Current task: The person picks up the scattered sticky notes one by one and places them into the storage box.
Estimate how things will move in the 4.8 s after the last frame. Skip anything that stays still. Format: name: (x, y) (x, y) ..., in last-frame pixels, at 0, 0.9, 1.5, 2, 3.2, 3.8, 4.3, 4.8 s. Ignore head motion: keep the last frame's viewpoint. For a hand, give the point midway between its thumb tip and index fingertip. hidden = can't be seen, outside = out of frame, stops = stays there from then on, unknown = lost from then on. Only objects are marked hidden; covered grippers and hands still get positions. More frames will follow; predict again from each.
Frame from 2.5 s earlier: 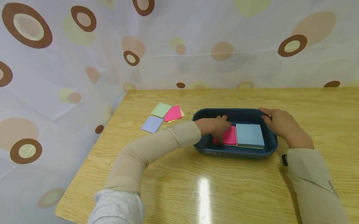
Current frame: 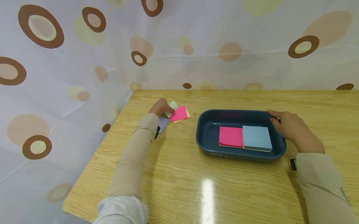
light green sticky note pad: (172, 107) (170, 108) (187, 98) (225, 122) (236, 136) (236, 136) (235, 140) (235, 140)
left hand: (176, 110) (175, 108) (190, 103) (225, 122) (237, 136) (238, 137) (229, 117) (188, 110)

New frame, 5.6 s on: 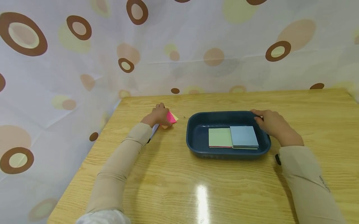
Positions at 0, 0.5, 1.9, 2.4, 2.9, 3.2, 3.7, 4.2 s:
pink sticky note pad: (170, 118) (172, 112) (222, 135) (224, 137) (224, 138) (224, 138) (220, 137) (220, 137)
left hand: (176, 119) (179, 113) (227, 135) (228, 137) (228, 138) (228, 138) (222, 126) (177, 113)

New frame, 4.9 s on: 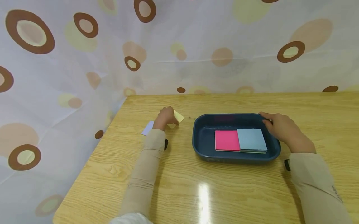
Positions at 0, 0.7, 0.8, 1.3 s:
yellow sticky note pad: (176, 117) (178, 119) (178, 118) (186, 105)
left hand: (180, 119) (183, 120) (184, 119) (189, 106)

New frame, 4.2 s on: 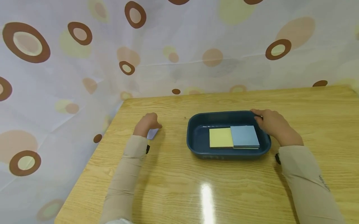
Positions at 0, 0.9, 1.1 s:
left hand: (164, 125) (156, 129) (156, 131)

